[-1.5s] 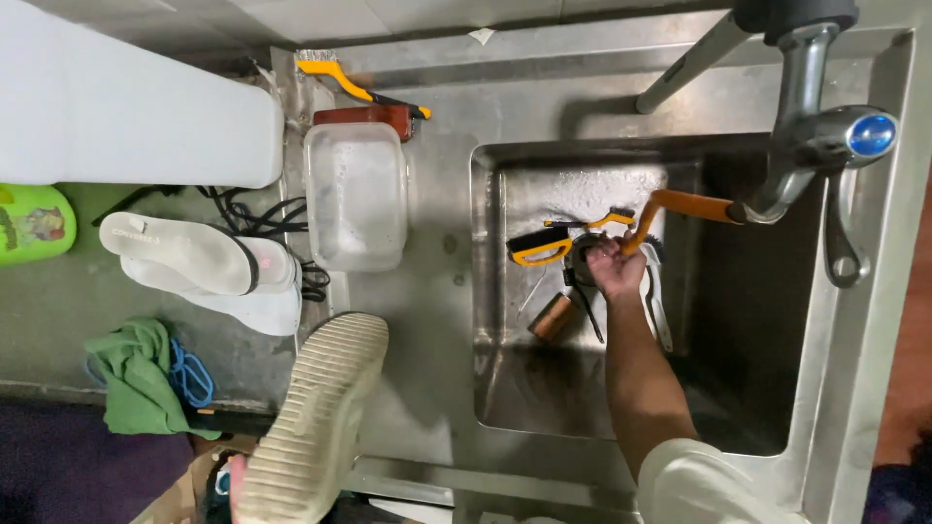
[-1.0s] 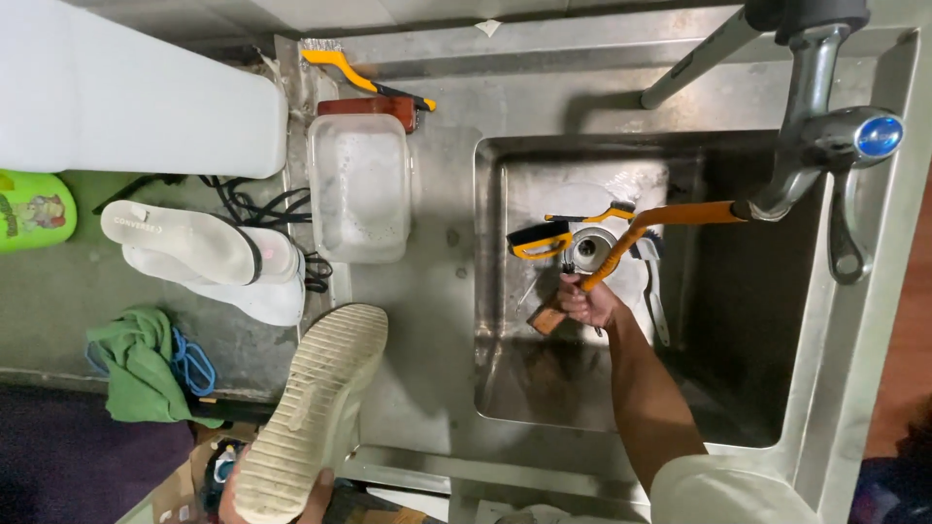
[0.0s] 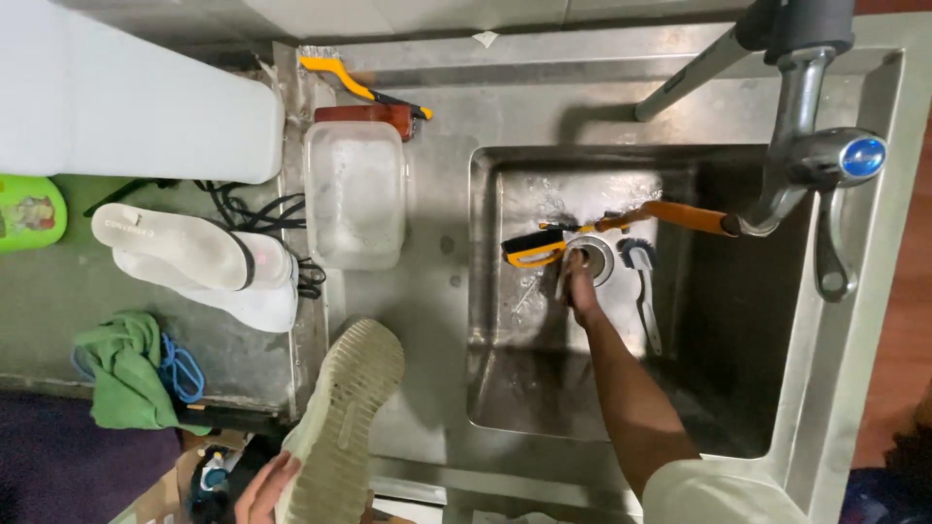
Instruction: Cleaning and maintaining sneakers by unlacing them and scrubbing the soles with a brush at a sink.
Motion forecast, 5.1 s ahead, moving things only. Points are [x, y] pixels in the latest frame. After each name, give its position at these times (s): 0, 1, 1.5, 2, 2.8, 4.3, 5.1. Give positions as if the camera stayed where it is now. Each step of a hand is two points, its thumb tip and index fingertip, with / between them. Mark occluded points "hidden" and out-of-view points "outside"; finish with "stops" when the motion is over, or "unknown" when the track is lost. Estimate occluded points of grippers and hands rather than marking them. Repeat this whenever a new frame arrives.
white sneaker with ribbed cream sole: [341, 419] [309, 434] [288, 448] [338, 452] [300, 453] [369, 472] [362, 434]
wooden block scrub brush: [569, 277] [664, 400] [601, 412] [503, 358] [370, 211] [471, 399] [455, 371]
left hand: [295, 484]/[298, 455] [327, 497]/[257, 446] [298, 491]/[234, 452] [347, 518]/[361, 515] [304, 513]/[321, 503] [378, 521]/[322, 486] [352, 497]/[309, 442]
right hand: [578, 253]/[568, 264] [685, 397]/[671, 377] [596, 419]/[604, 384] [495, 368]/[531, 327] [384, 209]/[394, 196] [472, 407]/[480, 365] [454, 384]/[460, 347]

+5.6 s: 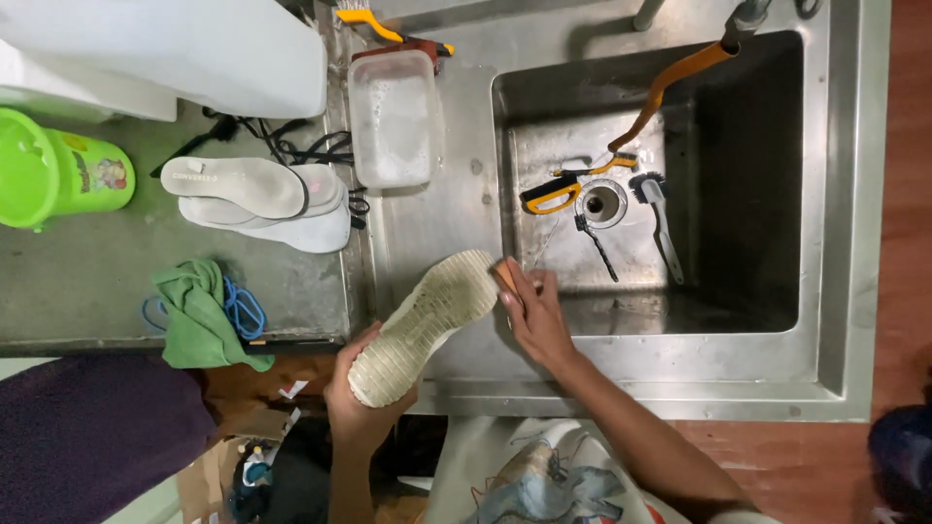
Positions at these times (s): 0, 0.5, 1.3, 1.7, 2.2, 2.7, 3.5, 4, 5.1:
white sneaker with ribbed cream sole: [424, 325] [424, 326] [423, 324] [430, 327] [436, 339] [437, 336] [426, 339] [428, 329] [439, 337]
wooden block scrub brush: [508, 282] [486, 244] [501, 254] [485, 304] [492, 271] [486, 255] [466, 250] [500, 293] [478, 320]
left hand: [416, 381]/[374, 332] [418, 381]/[375, 328] [414, 380]/[372, 331] [434, 387]/[389, 343] [442, 393]/[402, 354] [439, 394]/[397, 353] [433, 388]/[387, 342] [426, 379]/[386, 334] [453, 387]/[426, 328]
right hand: [504, 289]/[506, 253] [494, 256]/[495, 225] [505, 269]/[512, 234] [489, 318]/[493, 279] [494, 288]/[496, 253] [485, 274]/[485, 236] [470, 271]/[473, 230] [496, 307]/[499, 264] [482, 327]/[483, 285]

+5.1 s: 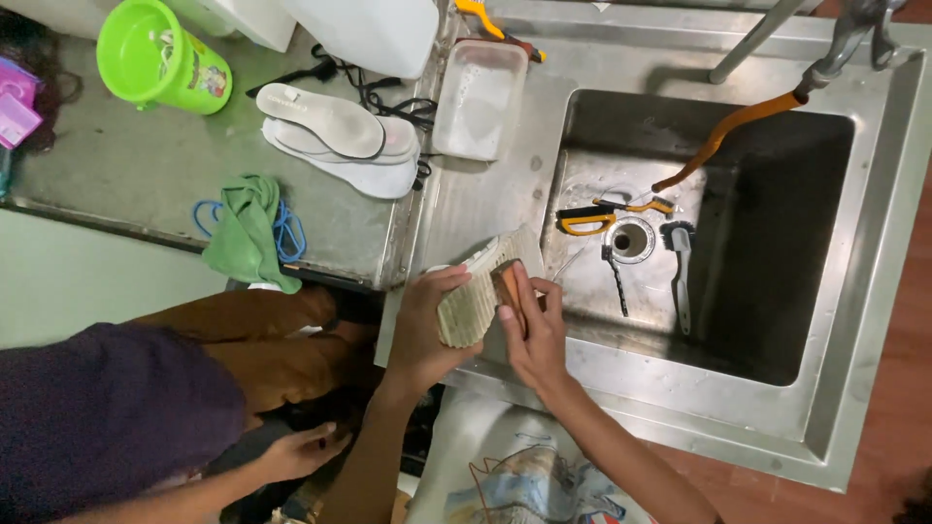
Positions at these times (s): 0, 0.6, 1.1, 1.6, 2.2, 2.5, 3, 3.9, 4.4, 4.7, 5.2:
wooden block scrub brush: [510, 294] [512, 256] [514, 259] [511, 254] [538, 258] [545, 261] [525, 290] [534, 293] [507, 312] [520, 296] [547, 232]
left hand: [475, 342]/[470, 278] [477, 343]/[471, 280] [477, 336]/[470, 278] [477, 335]/[467, 278] [476, 332]/[465, 272] [479, 335]/[467, 275] [485, 344]/[468, 280] [480, 345]/[455, 285] [475, 340]/[446, 282] [468, 338]/[442, 280] [461, 331]/[440, 275]
right hand: [511, 302]/[524, 262] [511, 270]/[520, 230] [511, 272]/[517, 232] [508, 271]/[513, 231] [527, 281]/[537, 242] [533, 282]/[544, 247] [525, 301]/[535, 263] [530, 308]/[539, 272] [512, 315]/[522, 277] [520, 310]/[531, 275] [538, 250]/[546, 220]

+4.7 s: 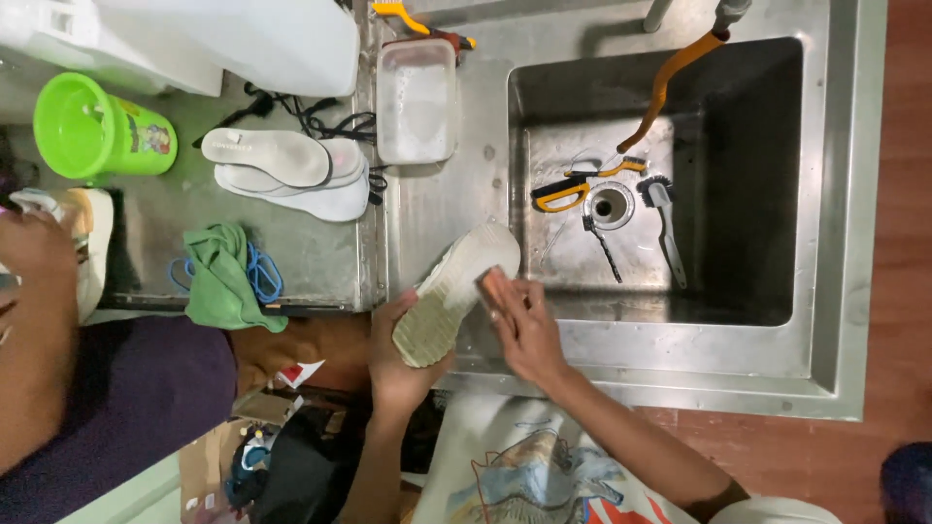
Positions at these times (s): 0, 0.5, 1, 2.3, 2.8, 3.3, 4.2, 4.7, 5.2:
wooden block scrub brush: [497, 293] [510, 223] [503, 216] [475, 306] [452, 254] [470, 302] [494, 227] [506, 226] [482, 280]
left hand: [448, 347]/[409, 296] [440, 341]/[407, 291] [458, 349]/[421, 287] [450, 339]/[423, 289] [449, 336]/[424, 282] [446, 327]/[416, 279] [448, 338]/[420, 300] [448, 338]/[415, 294] [446, 338]/[412, 294]
right hand: [500, 306]/[503, 269] [505, 243]/[508, 212] [501, 232]/[505, 200] [473, 313]/[472, 267] [453, 282]/[458, 235] [465, 317]/[468, 268] [479, 255]/[482, 219] [499, 254]/[504, 221] [483, 281]/[485, 256]

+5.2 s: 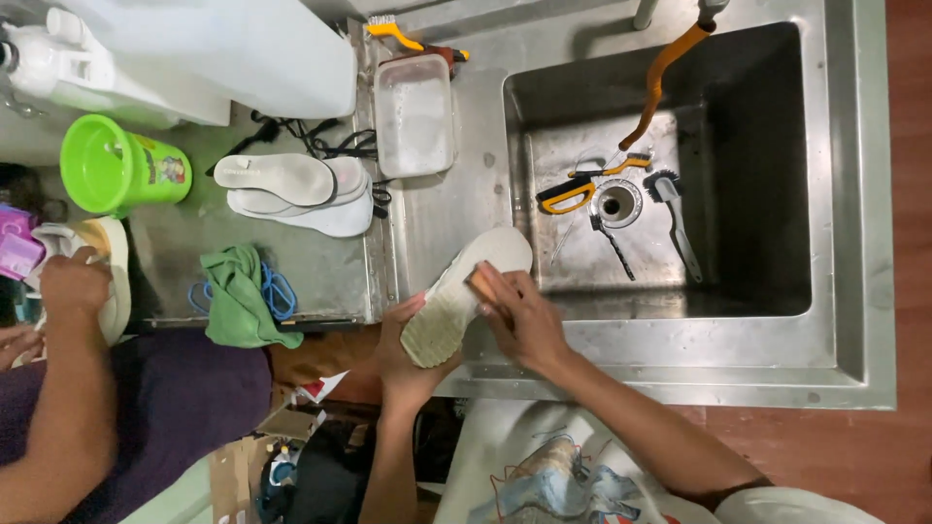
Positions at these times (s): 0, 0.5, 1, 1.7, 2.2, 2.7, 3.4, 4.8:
white sneaker with ribbed cream sole: [460, 297] [465, 297] [462, 302] hidden hidden [456, 281] [464, 290] [444, 283]
wooden block scrub brush: [486, 287] [473, 316] [490, 297] [515, 255] [532, 234] [481, 291] [488, 274] [460, 346]
right hand: [487, 288]/[489, 263] [481, 325]/[480, 290] [484, 320]/[482, 282] [508, 266]/[518, 233] [529, 239]/[537, 223] [474, 312]/[488, 267] [483, 293]/[492, 248] [458, 367]/[457, 320]

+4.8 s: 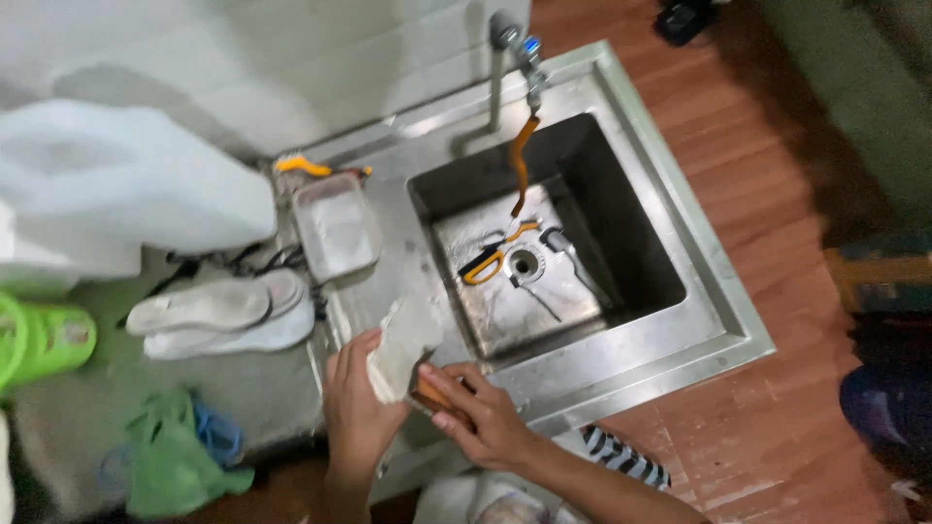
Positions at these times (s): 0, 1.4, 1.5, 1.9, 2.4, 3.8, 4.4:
white sneaker with ribbed cream sole: [402, 349] [394, 345] [398, 348] [387, 355] [370, 372] [375, 363] [375, 366]
wooden block scrub brush: [434, 394] [415, 387] [415, 370] [403, 349] [414, 309] [420, 369] [413, 366]
left hand: [398, 391]/[382, 340] [396, 387]/[371, 333] [403, 394]/[374, 340] [398, 401]/[355, 347] [381, 421]/[331, 379] stops
right hand: [438, 415]/[425, 370] [418, 415]/[414, 365] [413, 390]/[409, 343] [405, 369]/[400, 324] [416, 317]/[402, 303] [421, 390]/[420, 348] [412, 389]/[406, 353]

